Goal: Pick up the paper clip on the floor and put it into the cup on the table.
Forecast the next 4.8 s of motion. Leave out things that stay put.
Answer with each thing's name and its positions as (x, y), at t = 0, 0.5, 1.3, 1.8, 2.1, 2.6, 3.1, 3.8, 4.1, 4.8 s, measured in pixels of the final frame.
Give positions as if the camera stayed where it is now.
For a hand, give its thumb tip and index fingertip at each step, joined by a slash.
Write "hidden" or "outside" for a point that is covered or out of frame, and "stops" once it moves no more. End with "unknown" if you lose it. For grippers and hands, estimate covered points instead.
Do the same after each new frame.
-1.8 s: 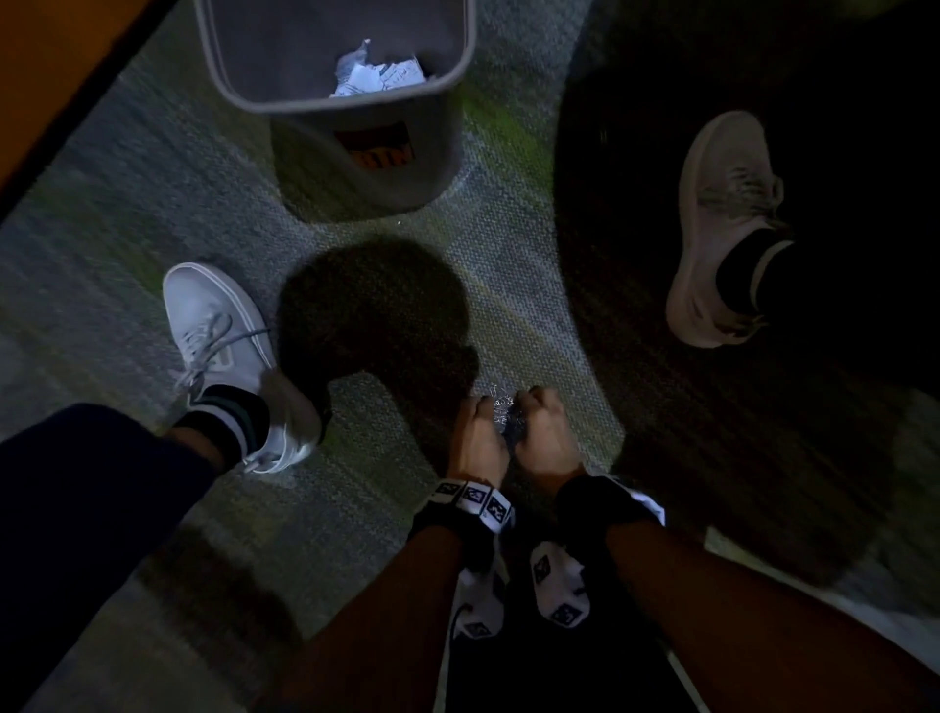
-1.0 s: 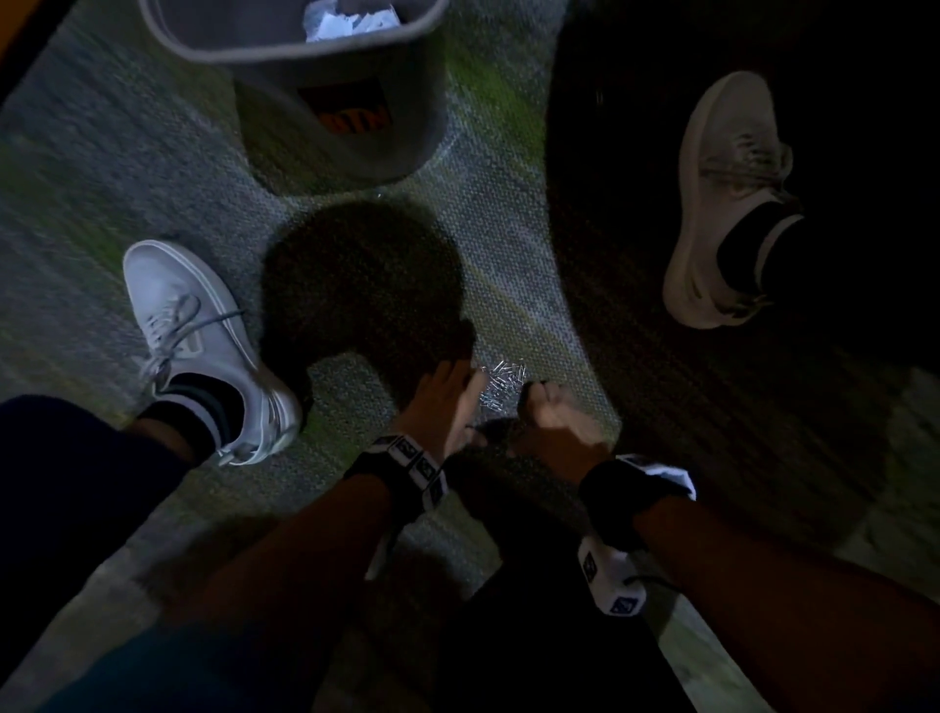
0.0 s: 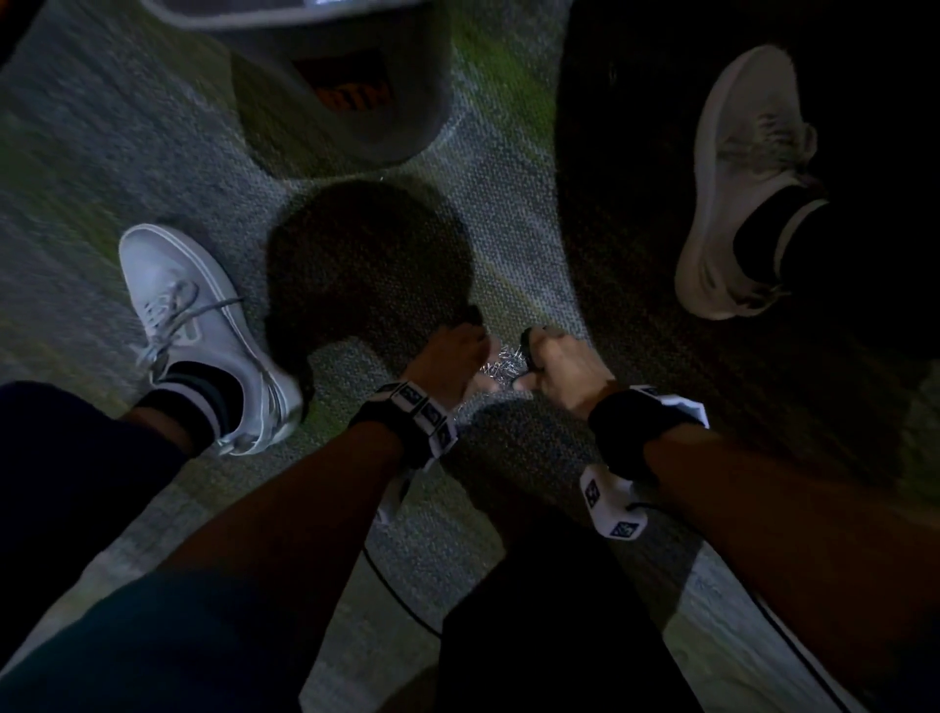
silver paper clips: hidden hidden hidden (492, 354) (493, 357) (494, 311) hidden hidden hidden hidden
silver paper clips: hidden hidden hidden (502, 366) (507, 362) (534, 290) hidden hidden hidden hidden
left hand: (474, 399)/(483, 368) (472, 398)/(477, 362) (476, 402)/(477, 351) (489, 376)/(490, 363) (488, 363)/(484, 362) (487, 307)/(483, 321) unknown
right hand: (516, 387)/(539, 360) (519, 371)/(540, 352) (524, 385)/(541, 327) (505, 383)/(501, 375) (515, 362)/(513, 361) (537, 293)/(538, 287) unknown

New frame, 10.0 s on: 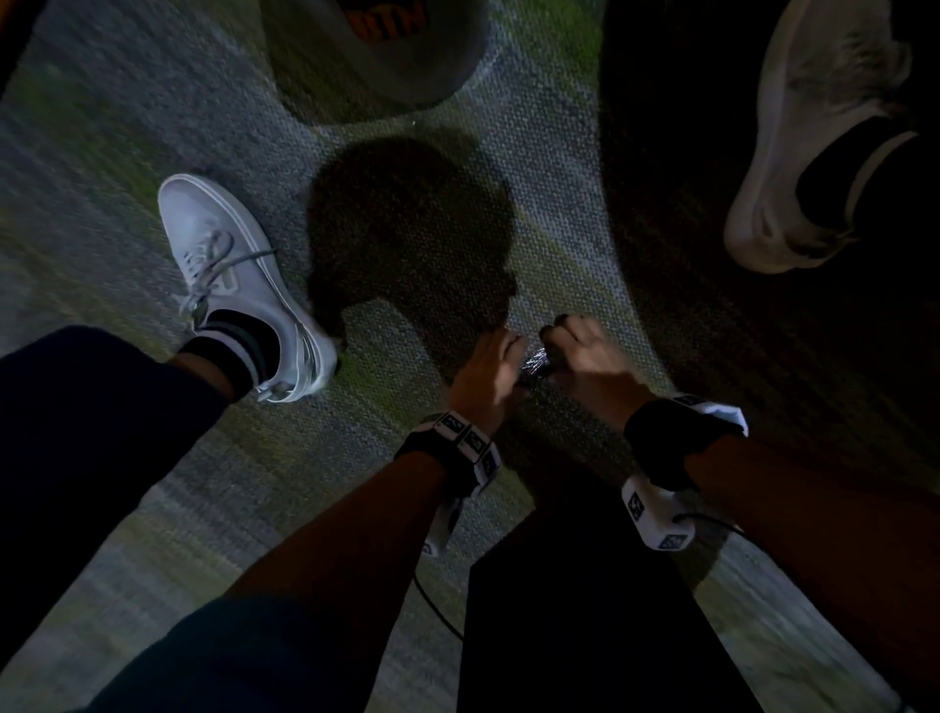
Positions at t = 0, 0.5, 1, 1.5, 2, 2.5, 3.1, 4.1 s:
silver paper clips: (526, 365) (528, 363) (507, 317) (627, 157) hidden hidden hidden hidden
silver paper clips: (539, 357) (535, 358) (559, 306) (893, 115) hidden hidden hidden hidden
left hand: (519, 393)/(522, 346) (535, 360)/(526, 364) (505, 328)/(503, 330) (629, 174)/(640, 165) unknown
right hand: (558, 385)/(553, 350) (538, 368)/(540, 366) (593, 318)/(563, 324) (906, 102)/outside unknown

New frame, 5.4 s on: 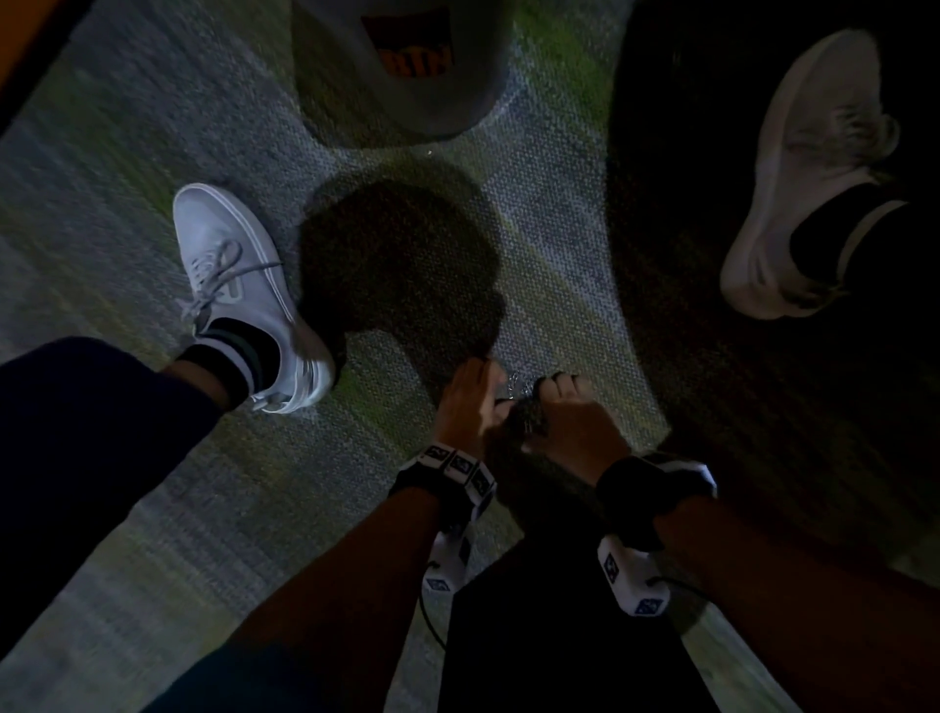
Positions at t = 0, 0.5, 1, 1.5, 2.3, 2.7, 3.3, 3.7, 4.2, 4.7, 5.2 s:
silver paper clips: (519, 394) (519, 394) (519, 394) (526, 370) (528, 374) (520, 369) (544, 376) (545, 374) (525, 382) (532, 375) (517, 390)
silver paper clips: hidden hidden hidden hidden (507, 373) (505, 370) hidden hidden hidden hidden (487, 367)
left hand: (508, 403)/(498, 390) (511, 405)/(516, 391) (508, 406)/(505, 358) (514, 380)/(516, 367) (504, 380)/(504, 372) (508, 374)/(505, 362) (490, 367)/(489, 360) (492, 361)/(491, 356) (464, 403)/(477, 388) (459, 366)/(464, 364) (473, 375)/(487, 361)
right hand: (528, 455)/(547, 411) (535, 415)/(553, 392) (555, 399)/(557, 360) (540, 381)/(538, 376) (537, 381)/(541, 380) (529, 387)/(529, 378) (552, 372)/(546, 370) (558, 376)/(541, 378) (539, 382)/(535, 376) (546, 372)/(543, 383) (535, 398)/(534, 400)

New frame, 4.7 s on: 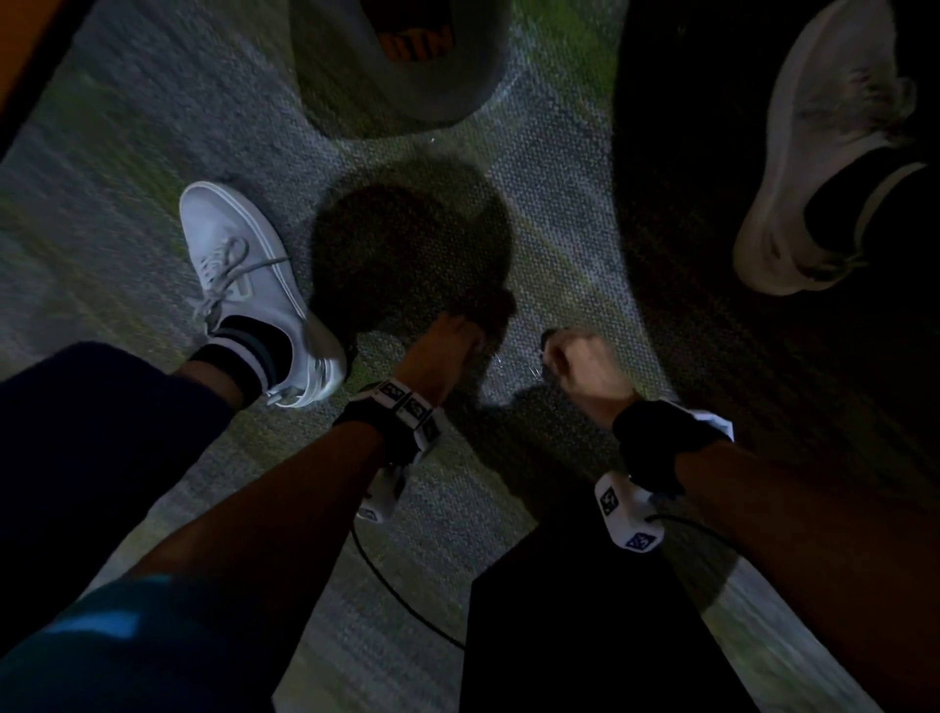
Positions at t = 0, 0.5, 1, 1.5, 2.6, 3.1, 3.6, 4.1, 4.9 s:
silver paper clips: (545, 357) (530, 375) (539, 363) (548, 350) hidden hidden hidden hidden hidden
silver paper clip: hidden hidden hidden hidden hidden hidden hidden (482, 581) (497, 359)
left hand: (470, 355)/(475, 352) (484, 362)/(497, 348) (486, 356)/(490, 347) (477, 331)/(480, 332) unknown
right hand: (558, 356)/(555, 368) (547, 384)/(546, 386) (548, 371)/(549, 375) (565, 357)/(564, 364) unknown

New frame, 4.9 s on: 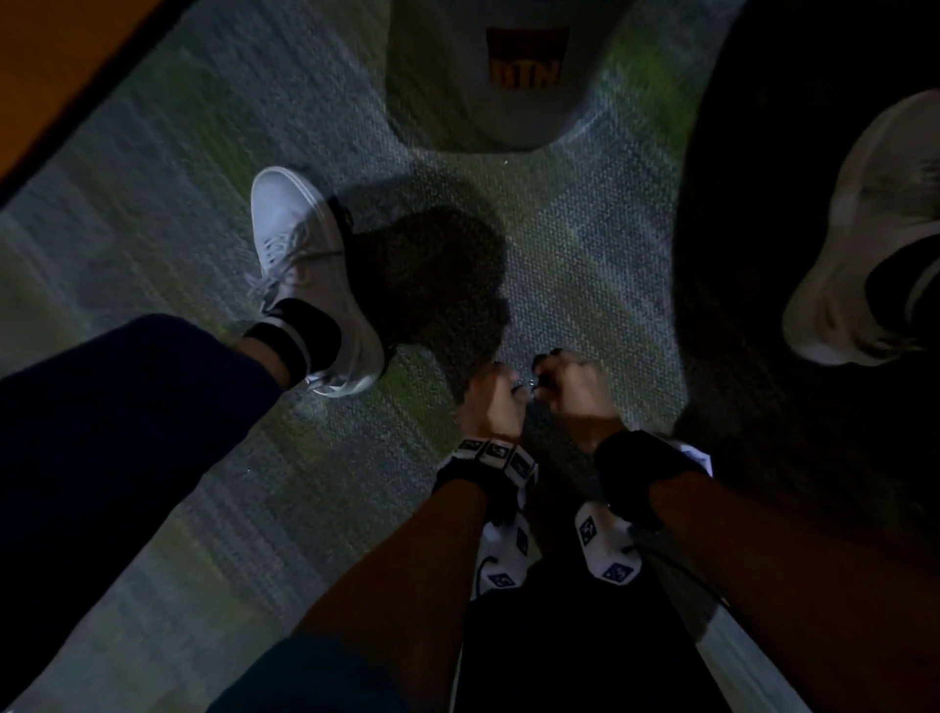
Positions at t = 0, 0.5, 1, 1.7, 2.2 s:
silver paper clip: (533, 382) (556, 368) outside hidden hidden
silver paper clip: (521, 387) (576, 305) (775, 7) hidden hidden
left hand: (519, 391)/(515, 387) (499, 374)/(496, 379) (749, 42)/(777, 20) unknown
right hand: (550, 392)/(544, 382) (573, 378)/(557, 379) outside/(903, 9) unknown

